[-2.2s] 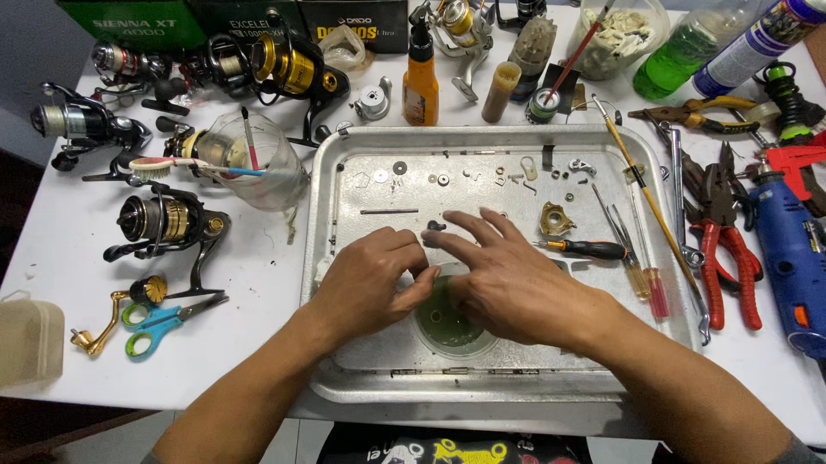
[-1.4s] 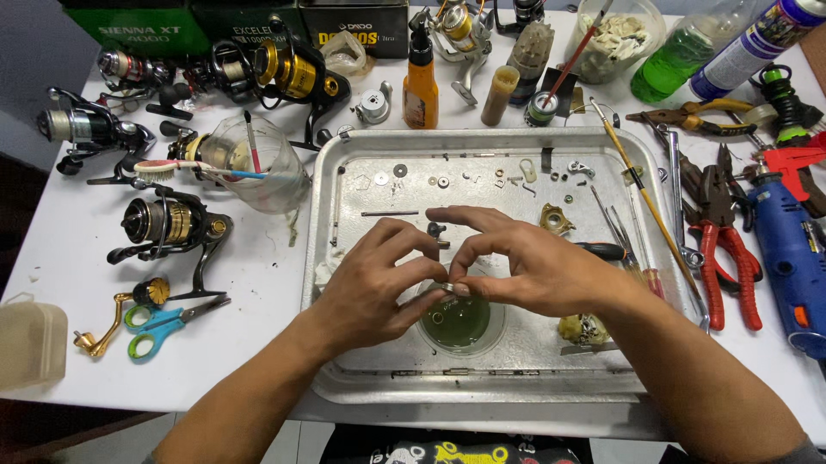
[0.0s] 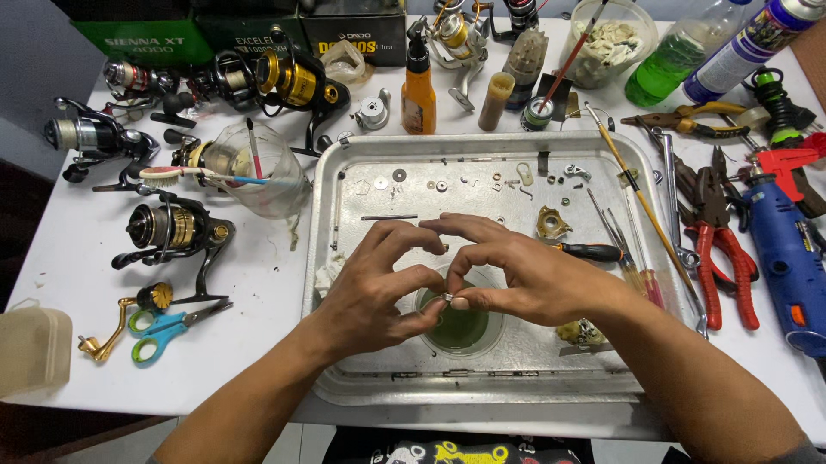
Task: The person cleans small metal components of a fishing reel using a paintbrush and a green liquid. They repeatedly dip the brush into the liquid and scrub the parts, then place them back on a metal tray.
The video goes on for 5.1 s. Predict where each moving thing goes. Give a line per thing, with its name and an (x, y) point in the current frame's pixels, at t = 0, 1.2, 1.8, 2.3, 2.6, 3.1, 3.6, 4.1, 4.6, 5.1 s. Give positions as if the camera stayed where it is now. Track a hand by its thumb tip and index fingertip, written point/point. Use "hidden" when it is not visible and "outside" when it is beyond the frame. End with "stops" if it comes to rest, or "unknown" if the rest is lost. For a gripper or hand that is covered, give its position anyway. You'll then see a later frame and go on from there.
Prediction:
right hand: (454, 303)/(456, 301) (462, 296)/(454, 297) (449, 295)/(456, 292) (449, 300)/(461, 292) (455, 297)/(457, 293) (454, 295)/(450, 295) (447, 296)/(457, 297) (442, 301)/(458, 296) (437, 298)/(452, 293) (457, 302)/(459, 296)

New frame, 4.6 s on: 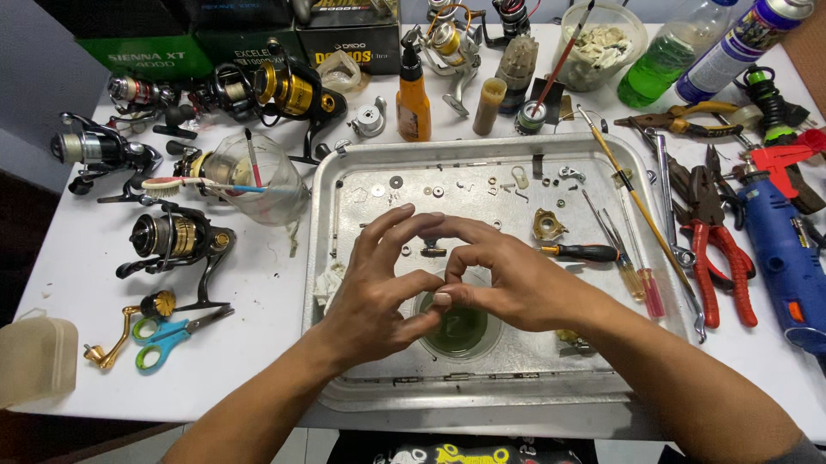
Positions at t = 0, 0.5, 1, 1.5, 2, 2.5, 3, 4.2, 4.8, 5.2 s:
small silver ball bearing: hidden (446, 297) (446, 298) (449, 295) (448, 301) (440, 311) (433, 321) (485, 245) (475, 244) (475, 244)
left hand: (446, 296)/(443, 289) (449, 297)/(442, 290) (451, 311)/(453, 289) (444, 303)/(451, 287) (436, 297)/(435, 259) (400, 263)/(401, 251) (394, 256)/(396, 252) (420, 268)/(415, 268) (394, 250)/(394, 247) (399, 257)/(401, 253)
right hand: (432, 299)/(447, 295) (452, 303)/(454, 297) (454, 312)/(460, 304) (454, 306)/(449, 285) (454, 316)/(444, 289) (445, 304)/(444, 303) (441, 337)/(452, 312) (503, 258)/(493, 237) (440, 319)/(434, 314) (445, 323)/(427, 316)

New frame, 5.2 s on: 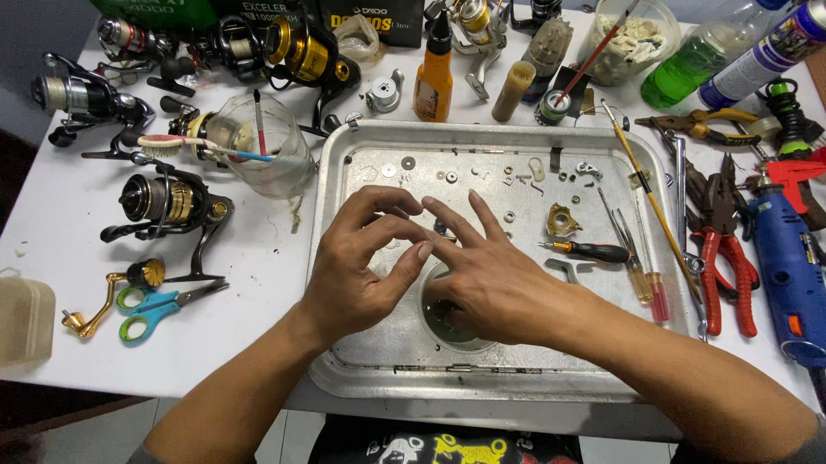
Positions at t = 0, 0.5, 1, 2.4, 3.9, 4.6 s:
small silver metal ring: (450, 303) (453, 298) hidden (458, 288) (473, 291) (474, 290)
left hand: (423, 243)/(425, 239) (419, 296)/(450, 281) (471, 296)/(472, 289) (455, 282)/(463, 281) (464, 291)/(478, 283) (469, 285)/(482, 271)
right hand: (454, 313)/(437, 304) (461, 317)/(453, 299) (460, 314)/(464, 298) (464, 300)/(471, 282) (480, 297)/(482, 281) (481, 302)/(466, 280)

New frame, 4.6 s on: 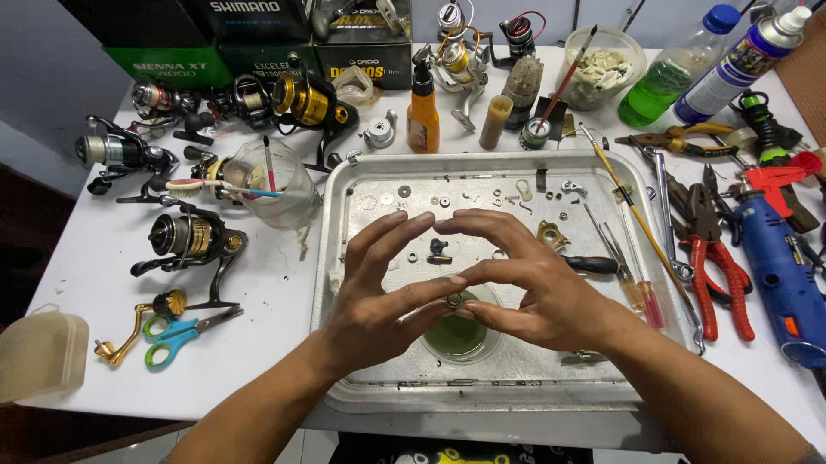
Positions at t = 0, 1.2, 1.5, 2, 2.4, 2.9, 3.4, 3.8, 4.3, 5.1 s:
long yellow-handled paintbrush: (639, 222) (639, 222) (616, 175) (650, 180) (702, 208) (633, 297) (601, 318) (567, 321) (611, 353) (586, 379)
left hand: (453, 296)/(462, 281) (451, 288)/(450, 276) (462, 314)/(458, 299) (453, 327)/(444, 307) (449, 319)/(444, 305) (443, 316)/(438, 309) (447, 306)/(439, 304) (451, 305)/(443, 301) (433, 316)/(434, 308) (440, 324)/(439, 304)
right hand: (463, 310)/(449, 291) (460, 305)/(464, 283) (600, 186)/(618, 165) (636, 171)/(638, 155) (688, 239)/(661, 220) (497, 319)/(480, 311) (479, 323)/(479, 315) (463, 319)/(475, 312) (490, 326)/(476, 322) (493, 328)/(485, 329)

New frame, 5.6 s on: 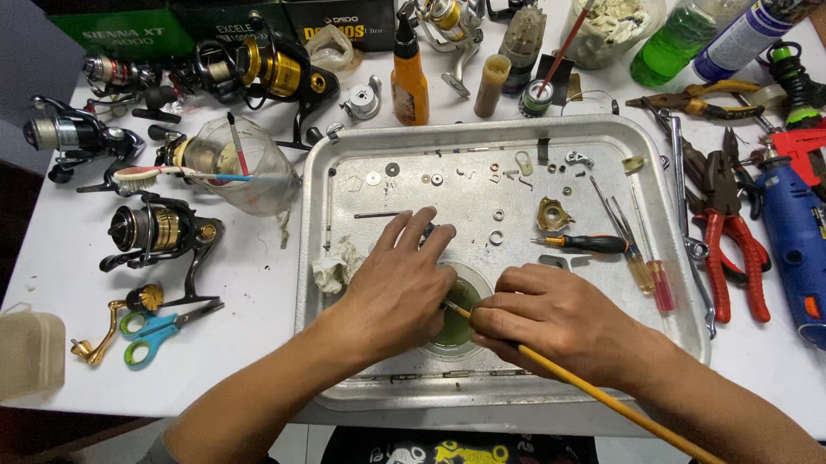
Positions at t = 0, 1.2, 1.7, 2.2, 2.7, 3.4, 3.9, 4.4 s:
long yellow-handled paintbrush: (587, 388) (641, 342) (641, 327) (644, 373) (590, 386) (654, 301) (613, 380) (644, 346)
left hand: (430, 306)/(433, 291) (435, 295)/(434, 291) (433, 298)/(434, 282) (440, 301)/(447, 292) (448, 305)/(439, 288) (453, 308)/(450, 291) (450, 302)/(432, 288) (443, 290)/(439, 288)
right hand: (472, 332)/(480, 322) (484, 313)/(484, 305) (502, 309)/(489, 293) (510, 331)/(498, 310) (495, 338)/(502, 319) (531, 304)/(511, 308) (504, 337)/(498, 320) (500, 314)/(496, 304)

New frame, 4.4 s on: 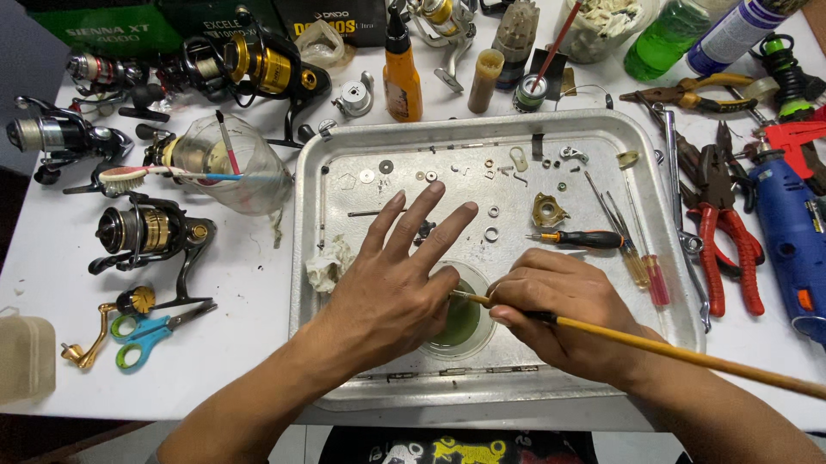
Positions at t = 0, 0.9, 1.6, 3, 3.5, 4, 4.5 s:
long yellow-handled paintbrush: (639, 343) (649, 287) (628, 347) (634, 344) (572, 391) (573, 389) (600, 379)
right hand: (494, 312)/(491, 302) (494, 299)/(489, 303) (466, 319)/(468, 310) (475, 314)/(476, 309) (463, 341)/(461, 323) (452, 346)/(464, 321) (473, 339)/(479, 312)

